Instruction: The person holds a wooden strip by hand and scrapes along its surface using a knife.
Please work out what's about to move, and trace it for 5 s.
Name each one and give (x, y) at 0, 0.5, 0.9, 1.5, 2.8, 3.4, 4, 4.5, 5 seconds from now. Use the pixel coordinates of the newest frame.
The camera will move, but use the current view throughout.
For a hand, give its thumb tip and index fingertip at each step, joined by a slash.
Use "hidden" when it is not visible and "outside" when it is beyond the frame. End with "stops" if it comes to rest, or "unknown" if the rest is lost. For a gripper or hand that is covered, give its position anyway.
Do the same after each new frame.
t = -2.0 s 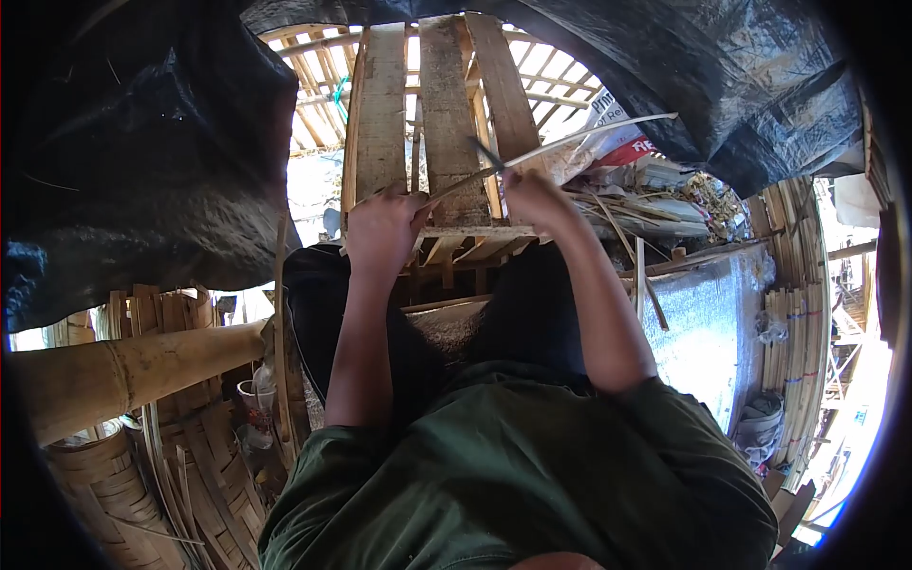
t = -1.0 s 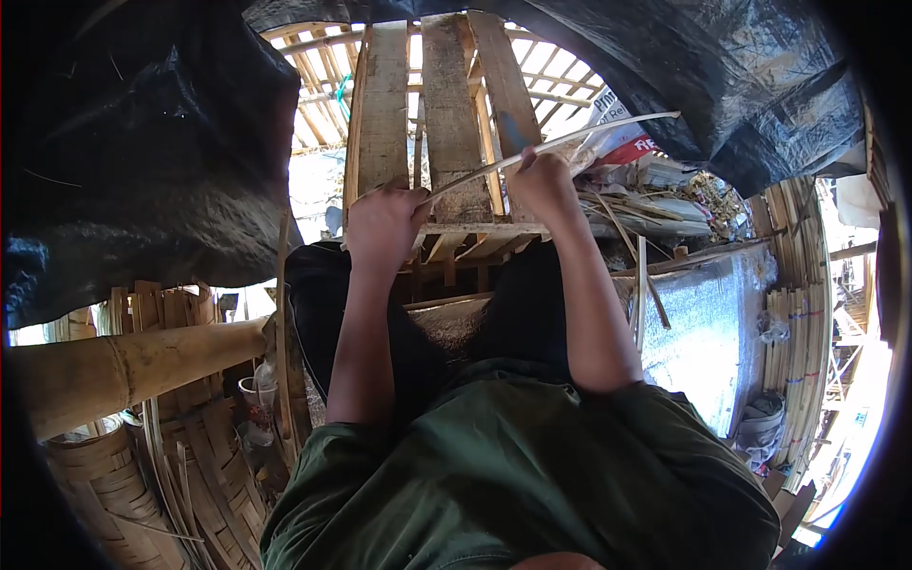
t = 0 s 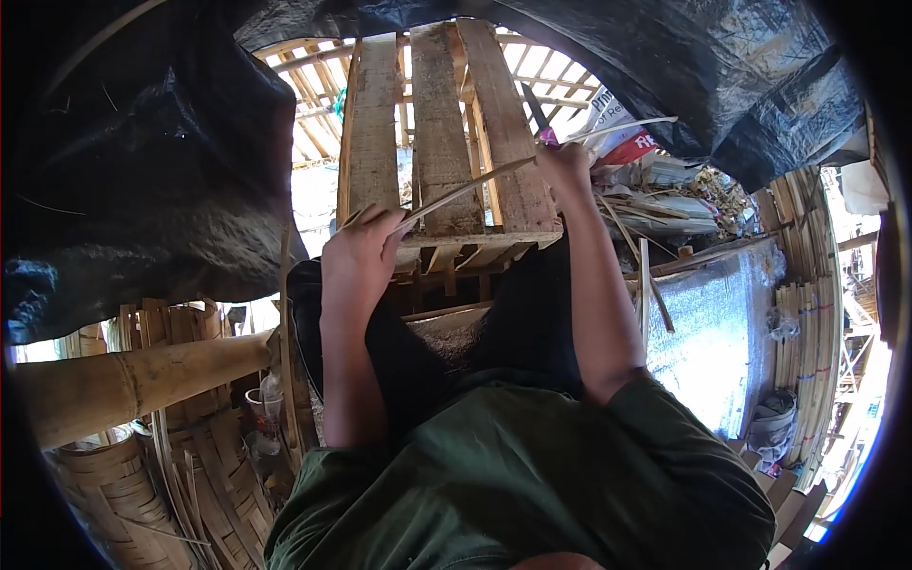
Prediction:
thin pale wooden strip: (530, 160) (533, 166) (533, 166) (534, 166) (529, 168) (525, 169) (525, 169) (513, 169) (524, 173)
knife with pink handle: (544, 131) (538, 162) (528, 172) (507, 174) (474, 186) (463, 192) (482, 166) (532, 174) (480, 193)
left hand: (403, 230)/(400, 222) (428, 219)/(423, 209) (426, 220)/(421, 213) (424, 221)/(420, 213) (422, 224)/(418, 214) (421, 222)/(418, 216) (415, 226)/(407, 220) (399, 220)/(393, 214) (415, 226)/(408, 217)
right hand: (541, 151)/(544, 165) (545, 162)/(548, 188) (541, 174)/(539, 203) (515, 172)/(524, 198) (487, 181)/(497, 212) (475, 187)/(483, 213) (469, 177)/(493, 203) (531, 183)/(532, 208) (491, 201)/(493, 224)

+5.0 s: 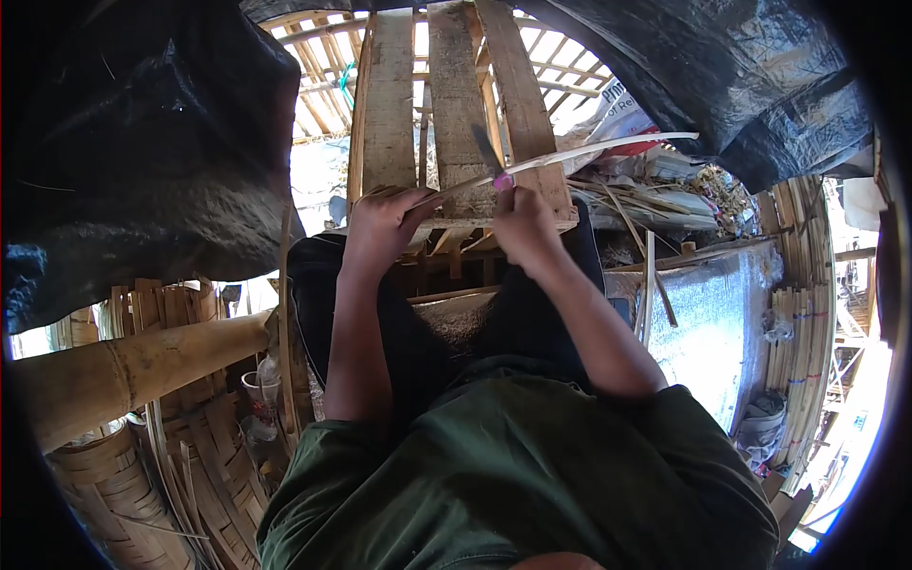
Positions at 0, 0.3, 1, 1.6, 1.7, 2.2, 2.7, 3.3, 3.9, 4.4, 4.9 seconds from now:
thin pale wooden strip: (549, 158) (553, 159) (543, 166) (552, 170) (552, 170) (565, 168) (558, 173) (565, 176) (558, 174) stops
knife with pink handle: (499, 175) (498, 176) (551, 145) (554, 171) (553, 175) (487, 195) (538, 172) (476, 199) (469, 165) (490, 150) (460, 175)
left hand: (433, 206)/(425, 196) (437, 206)/(429, 196) (437, 204)/(425, 199) (440, 211)/(421, 214) (442, 210)/(418, 217) (440, 209)/(417, 214) (439, 211)/(430, 209) (439, 212)/(431, 210) (441, 213)/(438, 201) stops
right hand: (511, 185)/(510, 208) (504, 191)/(507, 209) (536, 160)/(539, 176) (554, 184)/(550, 205) (547, 191)/(543, 211) (497, 204)/(502, 235) (531, 181)/(528, 208) (482, 209)/(485, 241) (452, 202)/(465, 198) (470, 182)/(475, 188) (446, 205)/(456, 198)

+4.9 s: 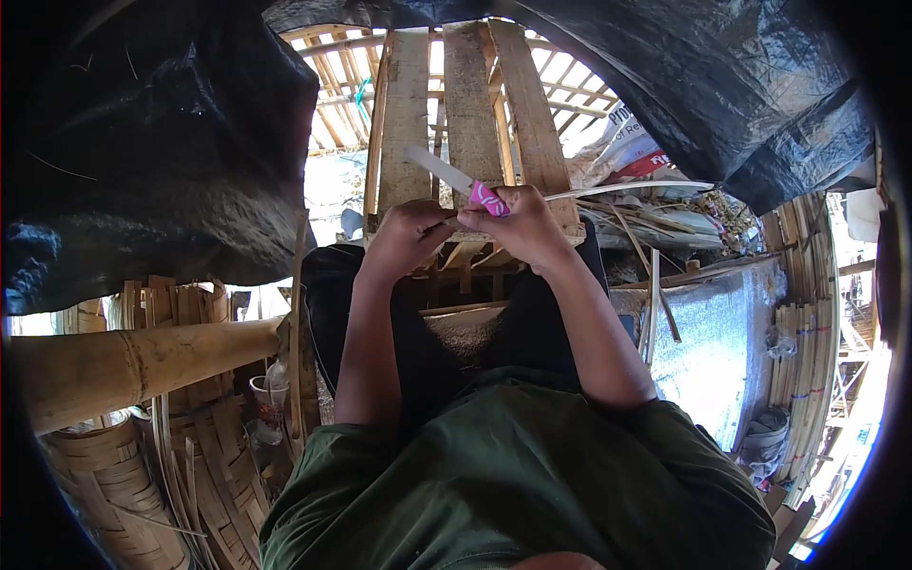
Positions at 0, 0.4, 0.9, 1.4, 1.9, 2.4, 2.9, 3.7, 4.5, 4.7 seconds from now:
knife with pink handle: (476, 191) (523, 162) (546, 120) (545, 144) (554, 171) (560, 163) (570, 147) (552, 144) (602, 177) (594, 181)
left hand: (456, 227)/(452, 218) (460, 226)/(438, 228) (458, 227)/(452, 219) (456, 227)/(451, 218) (458, 223)/(434, 229) (458, 224)/(432, 229) (457, 224)/(428, 229) (458, 224)/(434, 228) (457, 227)/(440, 229) (445, 235)/(422, 239)
right hand: (462, 219)/(471, 213) (499, 187)/(499, 190) (527, 138)/(534, 145) (547, 148)/(552, 165) (563, 169)/(569, 182) (566, 161)/(570, 173) (581, 156)/(579, 162) (561, 153)/(563, 156) (596, 191)/(604, 182) (592, 189)/(596, 185)

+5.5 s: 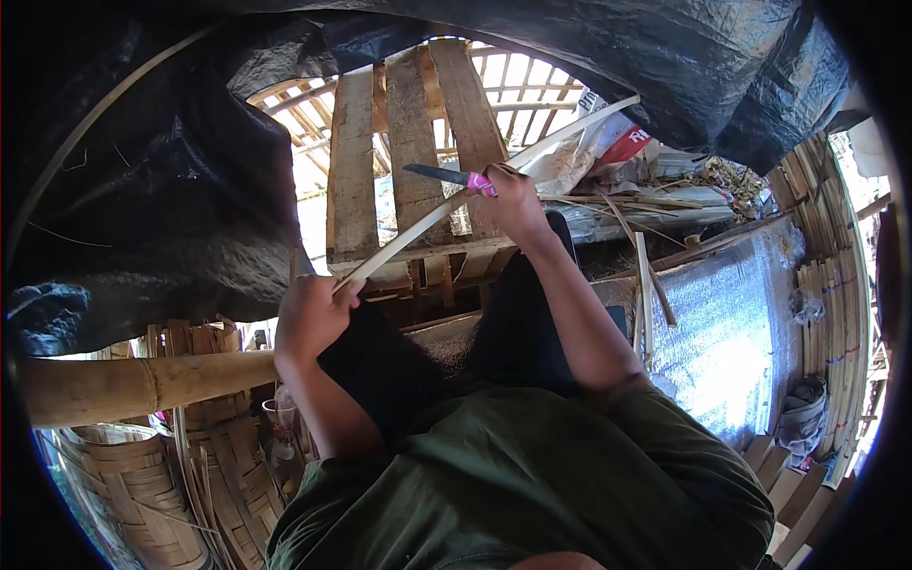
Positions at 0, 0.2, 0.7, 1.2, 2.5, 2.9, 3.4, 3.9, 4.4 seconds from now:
thin pale wooden strip: (482, 182) (484, 177) (491, 162) (484, 162) stops
knife with pink handle: (473, 181) (487, 164) (489, 178) (475, 182) (459, 185) (430, 208) (449, 201) (441, 208) (431, 213)
left hand: (356, 285)/(347, 299) (378, 265)/(361, 281) (400, 245)/(387, 258) (402, 242)/(394, 247) (401, 242)/(397, 241) (401, 243)/(397, 240) stops
right hand: (483, 184)/(485, 184) (493, 173)/(498, 175) (497, 182)/(504, 194) (479, 176)/(499, 198) (456, 181)/(476, 201) (435, 197)/(457, 216) (451, 194)/(472, 215) (446, 199)/(464, 220) (435, 208)/(452, 228)

